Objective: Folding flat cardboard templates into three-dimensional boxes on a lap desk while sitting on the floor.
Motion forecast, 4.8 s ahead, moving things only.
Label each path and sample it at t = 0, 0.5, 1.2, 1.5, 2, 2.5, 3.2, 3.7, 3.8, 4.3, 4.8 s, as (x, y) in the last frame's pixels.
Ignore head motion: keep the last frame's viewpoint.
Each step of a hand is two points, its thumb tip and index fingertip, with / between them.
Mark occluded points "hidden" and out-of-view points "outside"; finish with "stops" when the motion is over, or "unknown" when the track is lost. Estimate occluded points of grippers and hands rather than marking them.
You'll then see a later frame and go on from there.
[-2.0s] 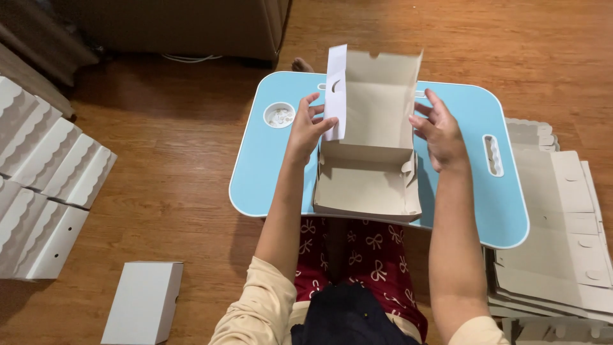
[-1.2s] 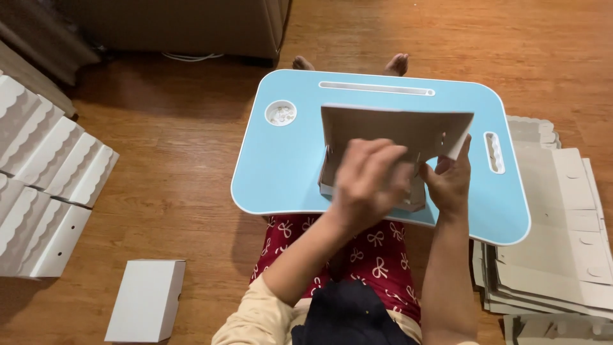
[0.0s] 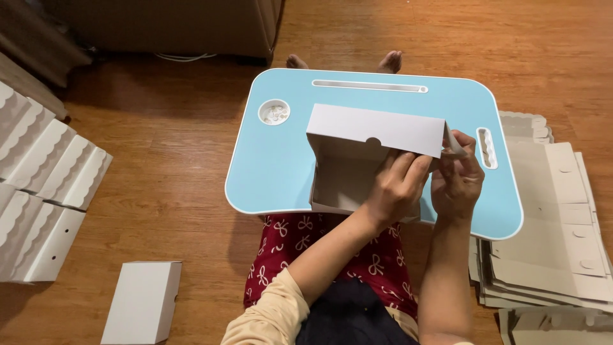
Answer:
white cardboard box: (375, 153) (374, 149) (371, 146) (371, 142) (372, 135) (368, 135) (368, 137) (380, 143) (385, 149) (388, 150) (397, 154)
left hand: (427, 161)/(435, 155) (424, 157)/(428, 159) (419, 156)/(423, 155) (416, 152)/(417, 158) (412, 151)/(415, 158) (412, 151)/(415, 153) (414, 156)/(421, 157) (425, 177)/(445, 157) (407, 177)/(430, 160) (336, 146)/(312, 108) (339, 150)/(333, 118)
right hand: (444, 156)/(439, 154) (430, 154)/(433, 153) (424, 149)/(429, 152) (421, 149)/(427, 155) (423, 149)/(424, 155) (421, 148)/(425, 148) (427, 153)/(435, 157) (442, 150)/(449, 148) (451, 146)/(454, 146) (455, 139)/(466, 137) (331, 147)/(348, 139)

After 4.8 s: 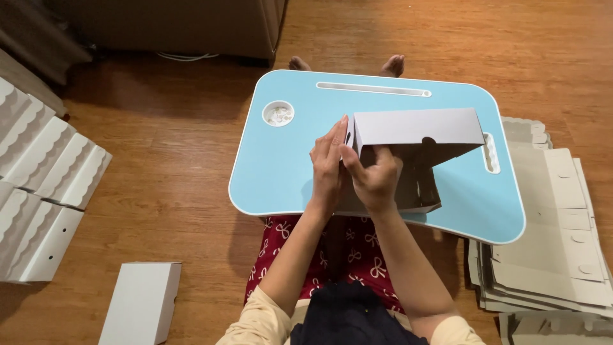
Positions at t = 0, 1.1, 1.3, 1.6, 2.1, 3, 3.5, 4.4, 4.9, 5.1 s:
white cardboard box: (404, 155) (409, 147) (409, 147) (411, 148) (411, 146) (408, 135) (407, 132) (382, 122) (382, 127) (379, 135)
left hand: (346, 151)/(340, 119) (357, 156)/(351, 158) (357, 153)/(354, 155) (358, 155)/(356, 154) (360, 149)/(356, 154) (363, 152)/(362, 148) (355, 156)/(350, 129) (323, 110)/(329, 99) (328, 112)/(333, 99) (327, 117)/(333, 105)
right hand: (339, 148)/(355, 140) (364, 156)/(367, 165) (363, 156)/(364, 163) (365, 156)/(364, 161) (366, 157)/(364, 156) (372, 153)/(371, 153) (366, 156)/(359, 143) (423, 120)/(421, 130) (423, 117)/(417, 126) (420, 118)/(424, 126)

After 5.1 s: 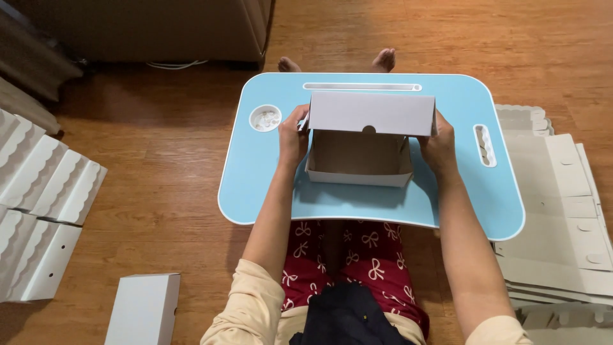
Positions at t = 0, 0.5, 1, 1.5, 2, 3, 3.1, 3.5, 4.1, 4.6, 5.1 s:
white cardboard box: (367, 136) (370, 132) (369, 134) (372, 135) (370, 134) (376, 147) (376, 147) (380, 148) (381, 144) (372, 150) (371, 148)
left hand: (314, 120)/(318, 107) (313, 122)/(318, 110) (314, 126)/(317, 109) (321, 127)/(319, 111) (324, 126)/(319, 109) (319, 163)/(307, 127) (343, 187)/(323, 138) (348, 188)/(323, 145) (408, 182)/(452, 159) (411, 179)/(445, 156) (389, 187)/(415, 173)
right hand: (407, 116)/(413, 124) (404, 122)/(415, 126) (398, 127)/(418, 121) (405, 130)/(416, 128) (416, 127)/(421, 141) (457, 149)/(454, 117) (450, 165)/(447, 124) (420, 178)/(456, 144) (419, 182)/(426, 179) (419, 174)/(426, 170) (432, 176)/(439, 165)

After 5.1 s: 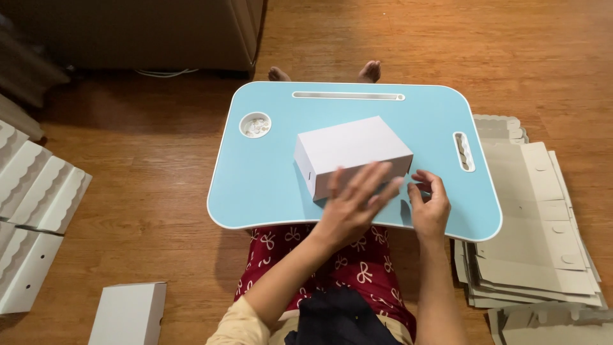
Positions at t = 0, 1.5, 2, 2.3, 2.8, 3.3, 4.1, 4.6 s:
white cardboard box: (352, 155) (358, 157) (357, 156) (358, 157) (348, 155) (340, 160) (88, 282) (102, 328)
left hand: (371, 193)/(394, 179) (315, 193)/(313, 185) (302, 197)/(306, 193) (314, 173)/(315, 156) (334, 169)/(334, 152) (309, 178)/(297, 156) (62, 336)/(48, 334) outside
right hand: (413, 183)/(419, 172) (312, 183)/(309, 163) (312, 198)/(303, 172) (338, 167)/(344, 140) (383, 156)/(386, 140) (387, 164)/(390, 148) (136, 255)/(121, 231) (124, 294)/(108, 286)

